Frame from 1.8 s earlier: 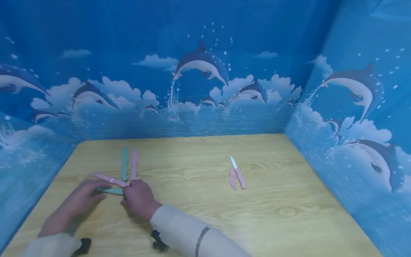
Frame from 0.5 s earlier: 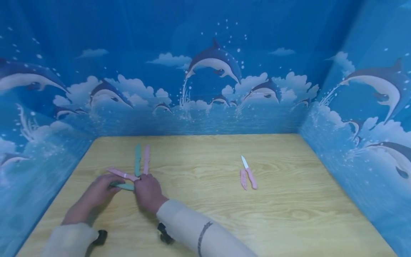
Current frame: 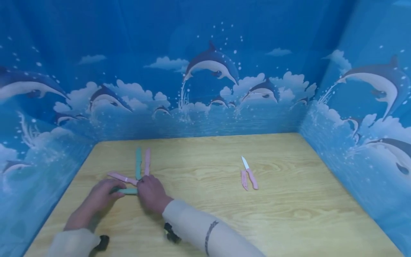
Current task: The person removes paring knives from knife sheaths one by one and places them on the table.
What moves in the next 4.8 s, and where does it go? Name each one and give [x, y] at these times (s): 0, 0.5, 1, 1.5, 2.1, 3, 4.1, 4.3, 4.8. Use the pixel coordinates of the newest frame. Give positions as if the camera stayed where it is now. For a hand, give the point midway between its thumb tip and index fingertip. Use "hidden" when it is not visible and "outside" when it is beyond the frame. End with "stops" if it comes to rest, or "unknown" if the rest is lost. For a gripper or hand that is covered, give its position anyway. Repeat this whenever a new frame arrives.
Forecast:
green paring knife: [134, 191] [146, 184] [165, 183] [178, 185] [191, 183] [202, 185] stops
green knife sheath: [122, 191] [133, 184] [151, 185] [162, 187] [172, 187] [177, 187] [181, 183] [181, 185] [179, 188]
left hand: [124, 193] [133, 185] [151, 186] [160, 190] [173, 189] [175, 189] [177, 183] [177, 182] [180, 189]
right hand: [140, 191] [149, 182] [169, 184] [179, 186] [194, 184] [213, 184] [215, 180] stops

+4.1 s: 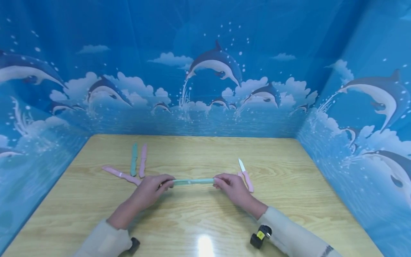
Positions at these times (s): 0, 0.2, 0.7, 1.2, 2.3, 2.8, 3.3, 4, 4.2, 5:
right hand: [213, 181] [213, 181] [214, 183] [213, 186] [199, 182] [199, 183] [202, 184] [206, 186] stops

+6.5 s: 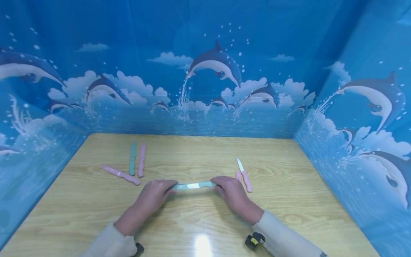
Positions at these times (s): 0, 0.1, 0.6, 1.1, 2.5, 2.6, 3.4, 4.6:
green knife sheath: [179, 187] [178, 187] [177, 188] [175, 188] [171, 183] [171, 183] [166, 177] [167, 180]
left hand: [176, 188] [175, 189] [175, 190] [174, 190] [169, 187] [169, 187] [166, 180] [168, 183]

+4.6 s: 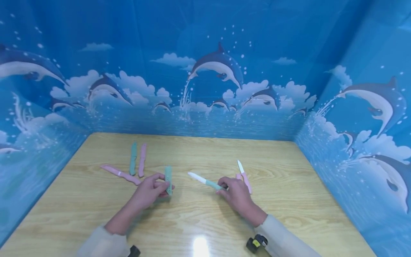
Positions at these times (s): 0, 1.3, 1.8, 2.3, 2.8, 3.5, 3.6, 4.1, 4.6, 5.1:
green paring knife: [207, 182] [215, 174] [220, 171] [226, 168] [233, 167] [233, 169] [233, 169] [231, 173] [229, 175] [229, 176]
green knife sheath: [168, 180] [173, 182] [175, 179] [190, 174] [211, 172] [222, 176] [222, 177] [225, 180] [227, 184] [227, 186]
left hand: [168, 184] [172, 185] [174, 180] [188, 176] [209, 174] [220, 177] [220, 176] [222, 181] [223, 183] [223, 185]
right hand: [216, 190] [215, 187] [219, 183] [225, 179] [232, 177] [233, 179] [233, 179] [232, 182] stops

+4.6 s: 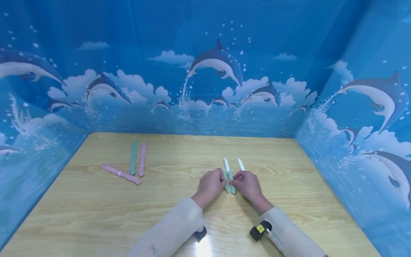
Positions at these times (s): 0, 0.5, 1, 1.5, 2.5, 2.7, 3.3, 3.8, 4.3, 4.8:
left hand: [223, 182] [223, 184] [223, 184] [224, 183] [226, 181] [225, 180] [219, 179] [197, 184] [172, 175] [152, 163]
right hand: [231, 182] [231, 182] [231, 182] [231, 181] [232, 178] [232, 178] [223, 179] [212, 186] [190, 179] [175, 173]

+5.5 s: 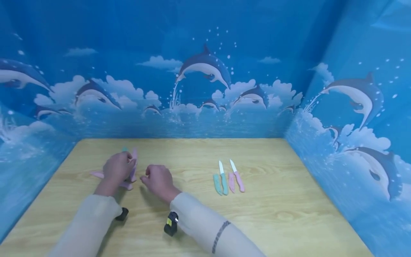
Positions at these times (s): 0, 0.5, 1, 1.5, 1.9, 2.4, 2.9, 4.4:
pink paring knife in pink sheath: [134, 163] [134, 163] [137, 164] [136, 162] [135, 164] [136, 163] [138, 161] [171, 188]
left hand: [131, 159] [130, 162] [133, 161] [134, 165] [134, 165] [135, 166] [139, 161] [170, 191]
right hand: [143, 177] [138, 181] [135, 182] [135, 182] [137, 181] [138, 181] [142, 181] [185, 217]

